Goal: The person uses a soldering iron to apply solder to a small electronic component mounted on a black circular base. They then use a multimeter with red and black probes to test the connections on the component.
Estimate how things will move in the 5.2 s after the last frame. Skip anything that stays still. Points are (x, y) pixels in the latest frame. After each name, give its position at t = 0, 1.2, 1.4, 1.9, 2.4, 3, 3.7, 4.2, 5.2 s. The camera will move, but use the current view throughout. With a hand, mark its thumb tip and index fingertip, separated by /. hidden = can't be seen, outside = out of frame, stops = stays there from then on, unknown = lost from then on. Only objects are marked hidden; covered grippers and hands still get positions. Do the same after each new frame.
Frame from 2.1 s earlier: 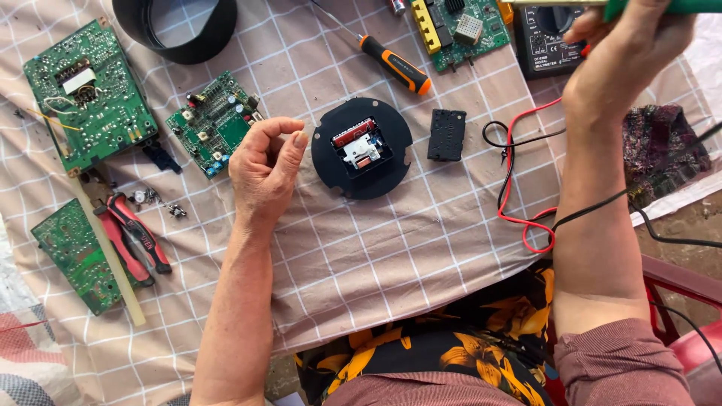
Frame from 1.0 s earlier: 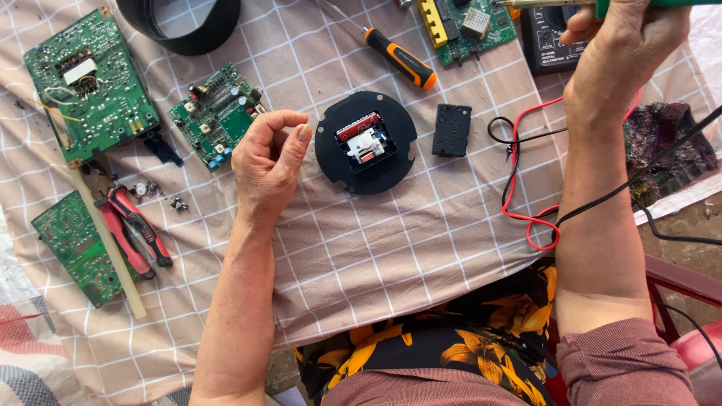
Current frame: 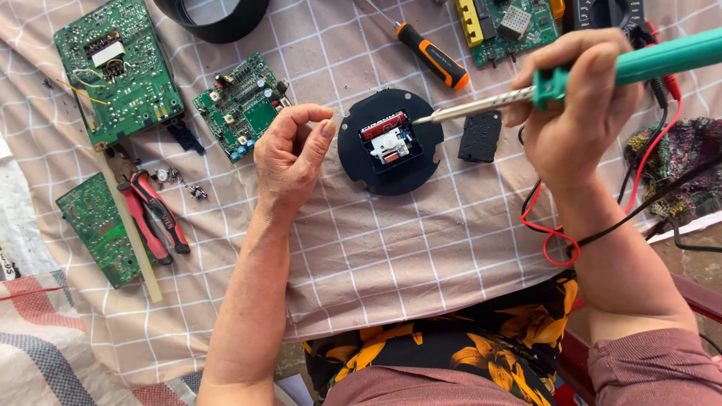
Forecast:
green-handled soldering iron: (557, 87) (529, 93) (529, 93) (527, 91) (528, 88) (527, 86) stops
right hand: (604, 50)/(552, 61) (549, 67)/(516, 72) (546, 67)/(516, 70) (544, 64)/(517, 69) (543, 62)/(517, 67) (542, 59)/(517, 65) (541, 60)/(518, 65) (541, 58)/(518, 64) (540, 54)/(518, 62)

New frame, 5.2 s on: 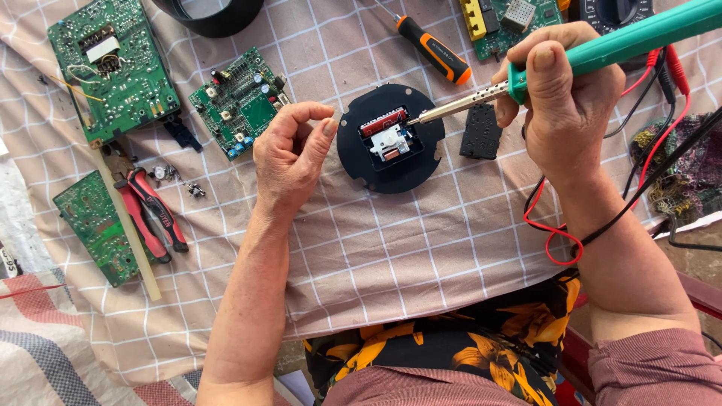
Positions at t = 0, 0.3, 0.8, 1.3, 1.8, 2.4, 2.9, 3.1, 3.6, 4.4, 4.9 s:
green-handled soldering iron: (528, 79) (529, 79) (529, 77) (529, 76) (529, 77) (533, 77) (656, 19) (632, 22) (614, 26) (610, 23) (559, 70)
right hand: (544, 49)/(521, 58) (545, 48)/(520, 57) (544, 45)/(520, 55) (544, 43)/(519, 55) (545, 43)/(519, 54) (560, 44)/(523, 54) outside/(649, 27) outside/(637, 23) outside/(623, 18) outside/(614, 15) (598, 31)/(554, 47)

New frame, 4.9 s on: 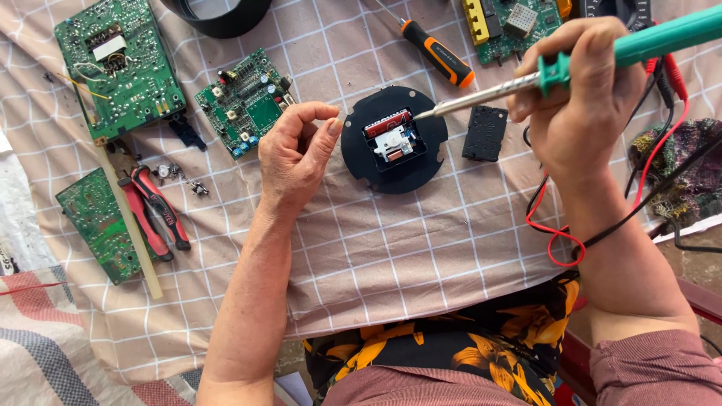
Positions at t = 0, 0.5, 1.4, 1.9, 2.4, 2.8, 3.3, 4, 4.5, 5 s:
green-handled soldering iron: (562, 73) (534, 90) (563, 75) (491, 75) (481, 89) (491, 93) (525, 75) (565, 47) (569, 54) (575, 39)
right hand: (600, 36)/(556, 51) (562, 57)/(526, 66) (597, 48)/(562, 49) (464, 80)/(460, 70) (499, 85)/(475, 92) (470, 100)/(482, 39) (507, 85)/(516, 38) (569, 24)/(573, 7) (546, 37)/(553, 26) outside

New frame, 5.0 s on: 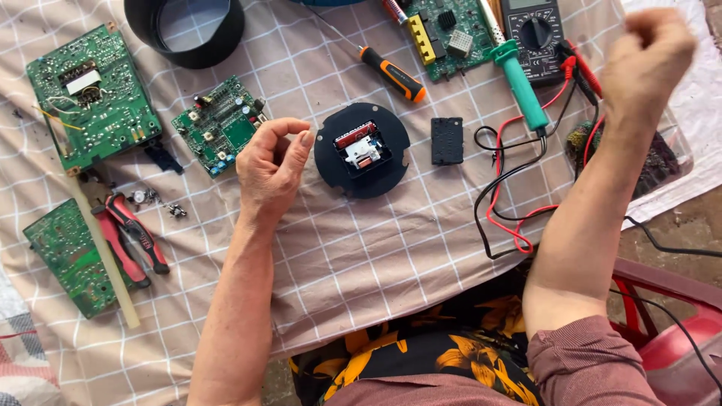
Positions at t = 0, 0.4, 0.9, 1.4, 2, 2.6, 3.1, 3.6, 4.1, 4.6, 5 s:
red multimeter probe: (587, 71) (579, 57) (587, 58) (606, 8) hidden (381, 71) (388, 93) (388, 113) (385, 119) (387, 121) (408, 116)
left hand: (309, 134)/(307, 130) (310, 135)/(308, 130) (310, 135)/(308, 130) (309, 136)/(308, 130) (309, 135)/(307, 128) (310, 139)/(309, 131) (313, 140)/(309, 133) (364, 188)/(331, 125) (364, 184)/(336, 130) stops
right hand: (634, 35)/(624, 19) (592, 62)/(573, 48) (580, 71)/(580, 53) (613, 27)/(627, 5) (466, 123)/(445, 87) (430, 99)/(421, 80) (422, 83)/(409, 103) (411, 87)/(405, 113) (402, 96)/(399, 117) stops

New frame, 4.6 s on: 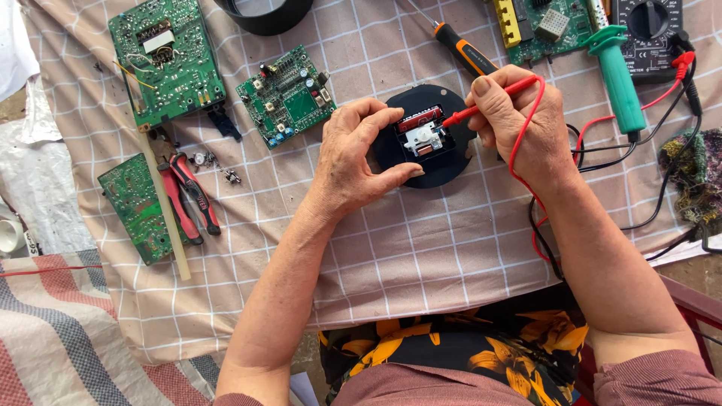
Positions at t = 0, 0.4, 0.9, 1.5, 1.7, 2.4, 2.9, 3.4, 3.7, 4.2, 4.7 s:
red multimeter probe: (483, 105) (485, 102) (512, 109) (505, 143) (510, 148) (464, 173) (438, 188) (512, 182) (500, 101) (502, 105) (487, 108)
black multimeter probe: (692, 92) (692, 92) (692, 92) (692, 92) (692, 92) (665, 85) outside (386, 83) (363, 149) (384, 143) (375, 136)
left hand: (420, 171)/(400, 111) (419, 169)/(400, 112) (402, 143)/(386, 98) (365, 106)/(358, 95) (479, 91)/(481, 82) (678, 69)/(670, 75) outside (394, 102)/(383, 89) (362, 162)/(352, 151) (367, 158)/(368, 144) (378, 149)/(377, 126)
right hand: (474, 80)/(470, 103) (475, 82)/(471, 103) (501, 97)/(497, 100) (487, 124)/(491, 125) (497, 123)/(497, 125) (447, 146)/(456, 151) (428, 163)/(437, 165) (521, 197)/(511, 183) (525, 72)/(492, 94) (515, 65)/(489, 95) (491, 74)/(473, 102)

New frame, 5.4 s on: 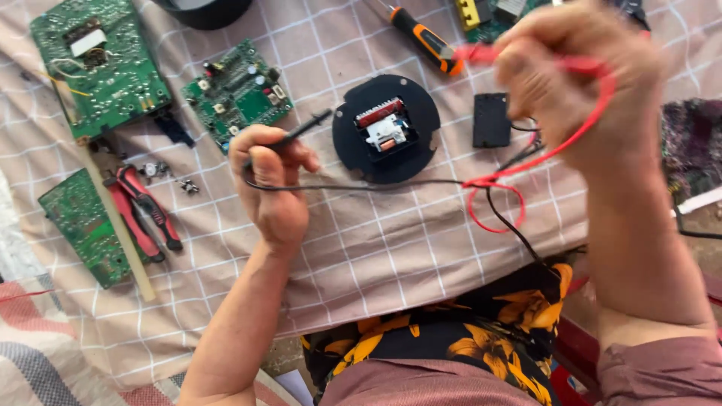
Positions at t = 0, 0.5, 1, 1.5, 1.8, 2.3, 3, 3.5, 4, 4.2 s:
red multimeter probe: (525, 58) (472, 89) (468, 98) (454, 104) stops
black multimeter probe: (296, 133) (317, 144) (329, 147) (326, 150) (326, 148) (326, 148) (328, 152) stops
left hand: (262, 154)/(276, 138) (286, 151)/(302, 145) (302, 152)/(313, 149) (302, 148)/(316, 148) (305, 146)/(318, 145) (305, 144)/(322, 145) (308, 152)/(324, 149) (313, 148)/(328, 146) stops
right hand: (512, 38)/(506, 59) (499, 40)/(483, 82) (487, 56)/(471, 93) (463, 65)/(453, 96) (456, 69)/(450, 98) (449, 63)/(441, 94) (457, 62)/(446, 97) (453, 61)/(444, 95) (457, 68)/(451, 98) (457, 69)/(450, 99)

